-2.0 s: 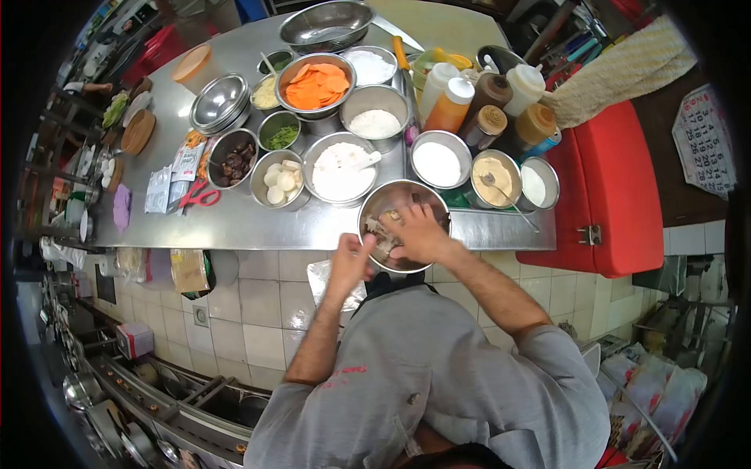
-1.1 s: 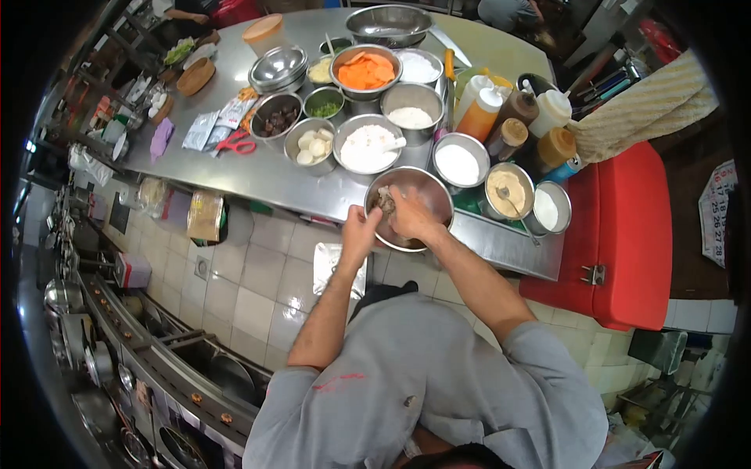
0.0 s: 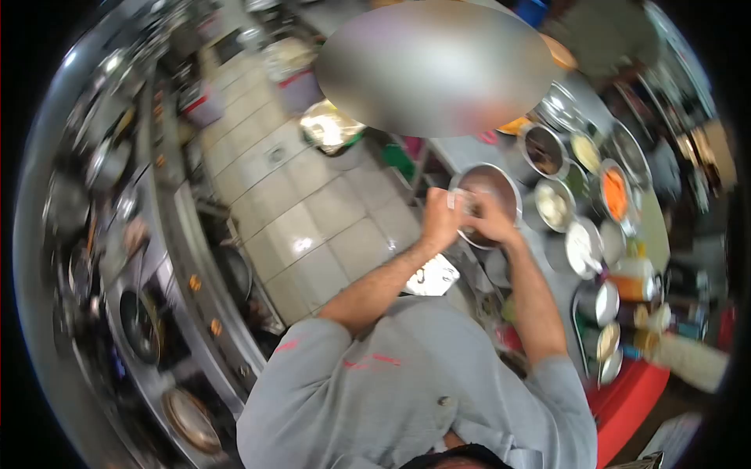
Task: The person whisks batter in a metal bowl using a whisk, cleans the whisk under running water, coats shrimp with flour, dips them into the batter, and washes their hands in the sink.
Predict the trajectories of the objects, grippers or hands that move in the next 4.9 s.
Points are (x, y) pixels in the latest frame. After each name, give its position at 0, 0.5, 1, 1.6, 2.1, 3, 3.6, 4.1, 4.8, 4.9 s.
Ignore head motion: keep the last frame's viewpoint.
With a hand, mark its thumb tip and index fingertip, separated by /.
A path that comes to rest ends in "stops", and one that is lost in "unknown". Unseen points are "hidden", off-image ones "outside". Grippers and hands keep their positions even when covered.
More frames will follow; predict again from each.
steel mixing bowl: (486, 205) (495, 199) (498, 184) stops
bunch of raw shrimp: (471, 209) (488, 200) (497, 190) (501, 197) (497, 188) (494, 158) (524, 179) stops
left hand: (459, 197)/(453, 198) (475, 193)/(463, 206) (475, 181)/(464, 194) (523, 162)/(518, 156) (508, 162)/(505, 153) (509, 149)/(502, 141) (522, 176)/(524, 153) (510, 195)/(524, 149) (528, 193)/(534, 171) (522, 189)/(529, 169)
right hand: (461, 224)/(465, 191) (483, 226)/(482, 202) (511, 205)/(507, 197) (533, 158)/(533, 151) (516, 193)/(515, 188) (489, 188)/(496, 174) (522, 178)/(522, 165) (521, 179)/(522, 166) (537, 164)/(542, 156) (536, 166)/(543, 156)

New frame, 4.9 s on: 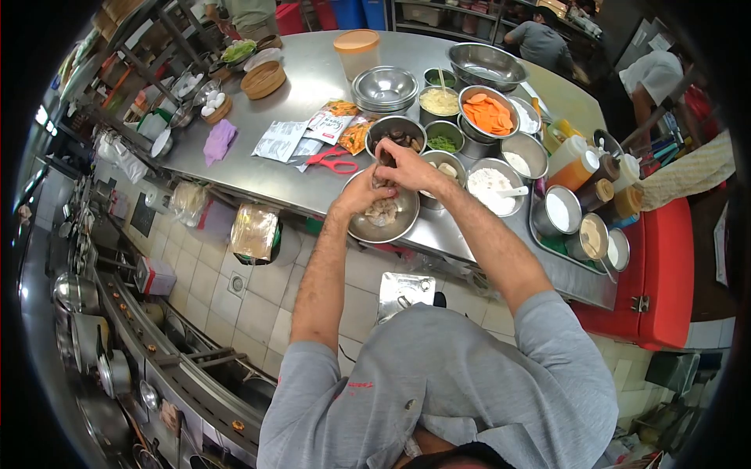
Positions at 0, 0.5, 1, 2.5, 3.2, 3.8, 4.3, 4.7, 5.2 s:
bunch of raw shrimp: (383, 195) (376, 195) (379, 201) (521, 160) (544, 143) (527, 163) (535, 154) (527, 150) (520, 158)
left hand: (392, 195)/(389, 171) (387, 191)/(386, 158) (387, 205)/(393, 186) (512, 158)/(516, 144) (541, 158)/(538, 131) (509, 169)/(503, 164) (520, 157)/(520, 140) (513, 151)/(520, 134) (520, 146)/(518, 134)
right hand: (380, 172)/(380, 157) (382, 180)/(371, 169) (381, 186)/(377, 175) (519, 169)/(514, 166) (553, 135)/(546, 128) (538, 142)/(535, 139) (544, 139)/(539, 133) (533, 155)/(529, 150) (520, 172)/(509, 169)

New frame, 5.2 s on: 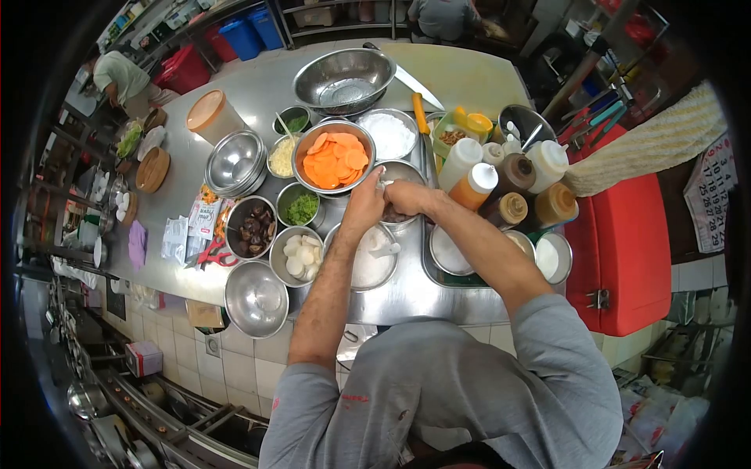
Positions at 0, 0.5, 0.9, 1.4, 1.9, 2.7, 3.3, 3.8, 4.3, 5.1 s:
bunch of raw shrimp: (388, 199) (402, 190) (405, 196) (405, 198) (387, 190) (385, 190) (402, 193) (397, 195) (385, 187) (394, 204)
left hand: (382, 186)/(380, 168) (384, 159)/(397, 173) (391, 210)/(387, 197) (393, 209)/(388, 191) (374, 205)/(371, 175) (369, 200)/(376, 176) (395, 208)/(399, 166) (388, 206)/(392, 198) (395, 210)/(395, 204) (381, 206)/(384, 201)
right hand: (397, 210)/(384, 210) (411, 171)/(402, 163) (411, 176)/(401, 170) (408, 175)/(403, 172) (397, 187)/(388, 180) (394, 216)/(383, 217) (408, 182)/(393, 174) (404, 181)/(395, 177) (403, 182)/(395, 177) (398, 190)/(397, 190)

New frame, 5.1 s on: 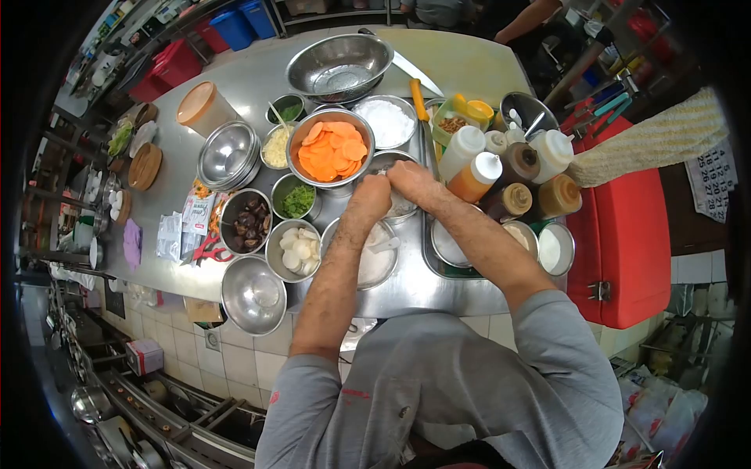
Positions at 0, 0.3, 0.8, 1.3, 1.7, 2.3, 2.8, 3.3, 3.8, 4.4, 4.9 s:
left hand: (380, 196)/(382, 191) (371, 197)/(376, 193) (369, 199)/(372, 194) (372, 186)/(372, 180) (378, 161)/(388, 167) (386, 190)/(385, 180) (383, 205)/(386, 196) (382, 189)/(385, 173) (393, 184)/(398, 162) (380, 189)/(378, 164) (383, 184)/(383, 171)
right hand: (397, 180)/(396, 179) (404, 161)/(397, 158) (391, 197)/(388, 197) (396, 207)/(388, 203) (411, 164)/(400, 155) (399, 174)/(398, 174) (396, 172)/(395, 172) (404, 167)/(398, 159) (404, 176)/(395, 167) (399, 175)/(393, 166) (397, 183)/(390, 174)

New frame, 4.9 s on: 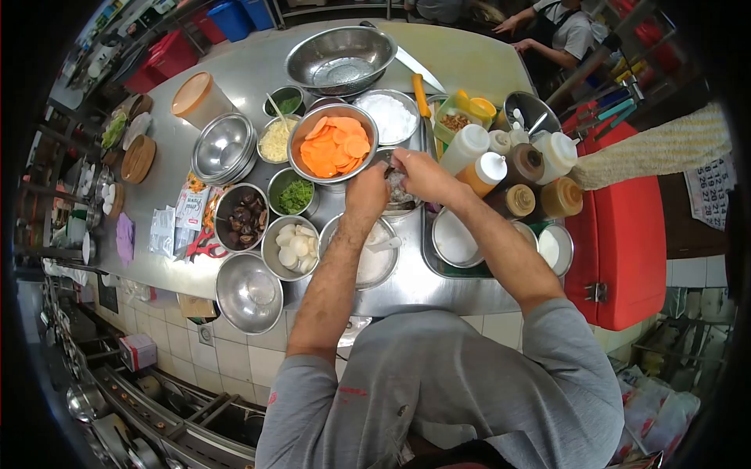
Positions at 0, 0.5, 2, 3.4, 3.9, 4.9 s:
bunch of raw shrimp: (395, 185) (390, 186) (396, 198) (447, 195) (627, 441) outside
left hand: (384, 181)/(384, 167) (380, 183)/(377, 179) (382, 189)/(383, 181) (446, 152)/(449, 119) (655, 425)/(661, 418) outside
right hand: (399, 181)/(392, 171) (396, 206)/(395, 202) (401, 196)/(396, 191) (511, 230)/(516, 219) (567, 453)/(570, 450) outside

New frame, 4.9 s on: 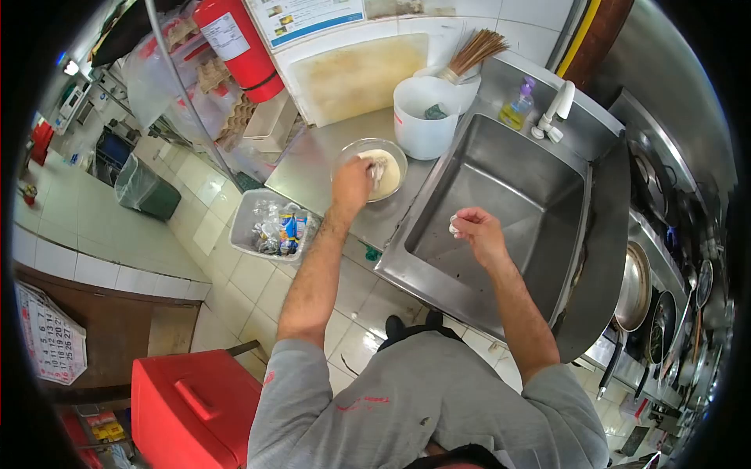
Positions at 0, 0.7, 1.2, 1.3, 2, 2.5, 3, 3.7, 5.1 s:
bunch of raw shrimp: (377, 172) (383, 137) (385, 167) (388, 169) (395, 161) stops
left hand: (369, 172)/(371, 162) (358, 126)/(356, 117) (372, 177)/(379, 162) (370, 174)/(377, 155) (545, 160)/(545, 154) (548, 158)/(549, 155) (539, 152)/(535, 158) (528, 172)/(537, 158) (542, 147)/(536, 135)
right hand: (456, 219)/(458, 215) (539, 158)/(537, 159) (553, 142)/(549, 150) (554, 137)/(551, 146) (552, 130)/(554, 132) (552, 146)/(538, 139) (535, 154)/(536, 149) (526, 144)/(525, 145) (555, 145)/(538, 136)

